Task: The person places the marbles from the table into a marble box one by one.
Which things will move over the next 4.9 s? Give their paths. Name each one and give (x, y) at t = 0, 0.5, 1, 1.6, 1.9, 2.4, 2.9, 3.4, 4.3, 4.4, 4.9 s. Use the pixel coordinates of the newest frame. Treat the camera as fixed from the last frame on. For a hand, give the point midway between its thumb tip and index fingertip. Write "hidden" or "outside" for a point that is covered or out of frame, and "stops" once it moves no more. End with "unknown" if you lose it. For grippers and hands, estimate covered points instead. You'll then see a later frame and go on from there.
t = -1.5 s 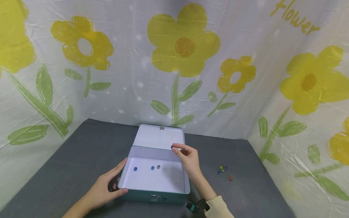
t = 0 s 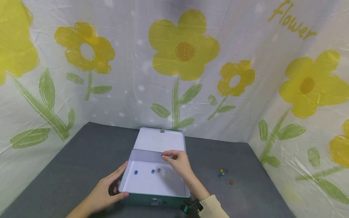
blue glass marble: (162, 156) (140, 163) stops
right hand: (159, 155) (160, 152) (164, 154) (178, 155) (188, 157) (201, 161) (215, 166) (224, 171) (224, 175) (225, 176) (230, 181)

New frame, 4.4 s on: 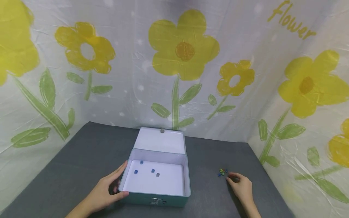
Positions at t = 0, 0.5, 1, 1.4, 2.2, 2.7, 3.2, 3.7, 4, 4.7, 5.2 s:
red glass marble: hidden (231, 181) (230, 180) (227, 170) (213, 157) (204, 150) (193, 146) (180, 143) (173, 143) (165, 146) (164, 150)
right hand: (225, 176) (230, 180) (228, 177) (224, 170) (210, 156) (201, 150) (190, 146) (178, 144) (171, 143) (162, 147) (161, 151)

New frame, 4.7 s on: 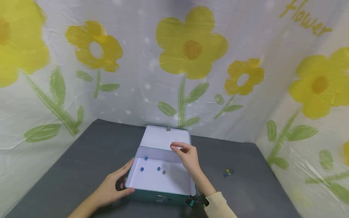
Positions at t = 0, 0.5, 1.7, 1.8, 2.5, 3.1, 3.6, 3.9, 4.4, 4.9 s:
red glass marble: (171, 145) (171, 149) (141, 184) stops
right hand: (168, 145) (166, 150) (165, 150) (165, 150) (175, 152) (196, 155) (213, 161) (222, 164) (231, 171) (231, 174)

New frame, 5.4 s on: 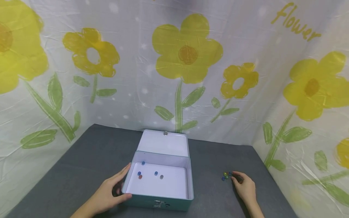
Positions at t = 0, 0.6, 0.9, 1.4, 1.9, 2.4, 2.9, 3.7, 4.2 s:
blue glass marble: (231, 174) (230, 173) (230, 174) (233, 169) (230, 165) (221, 161) (211, 158) (199, 151) (188, 148)
right hand: (229, 175) (227, 173) (227, 173) (230, 169) (227, 164) (217, 160) (208, 157) (195, 151) (185, 149)

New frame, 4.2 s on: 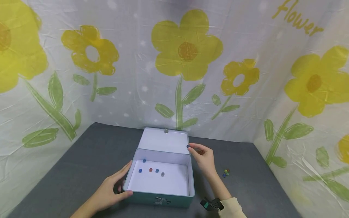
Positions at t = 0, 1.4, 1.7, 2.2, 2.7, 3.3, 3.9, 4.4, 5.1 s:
blue glass marble: (188, 146) (162, 152) (161, 156) (149, 169) stops
right hand: (186, 147) (161, 153) (161, 155) (162, 152) (171, 153) (185, 155) (204, 159) (215, 161) (220, 169)

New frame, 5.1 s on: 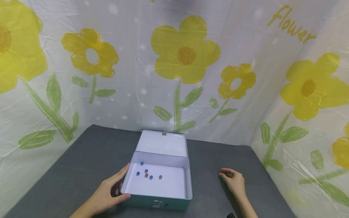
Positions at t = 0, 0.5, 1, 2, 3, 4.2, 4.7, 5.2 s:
brownish glass marble: hidden hidden (228, 174) (227, 171) (206, 154) (178, 147) (170, 148) (163, 152)
right hand: (217, 171) (221, 172) (226, 172) (225, 170) (203, 154) (175, 148) (167, 148) (160, 153)

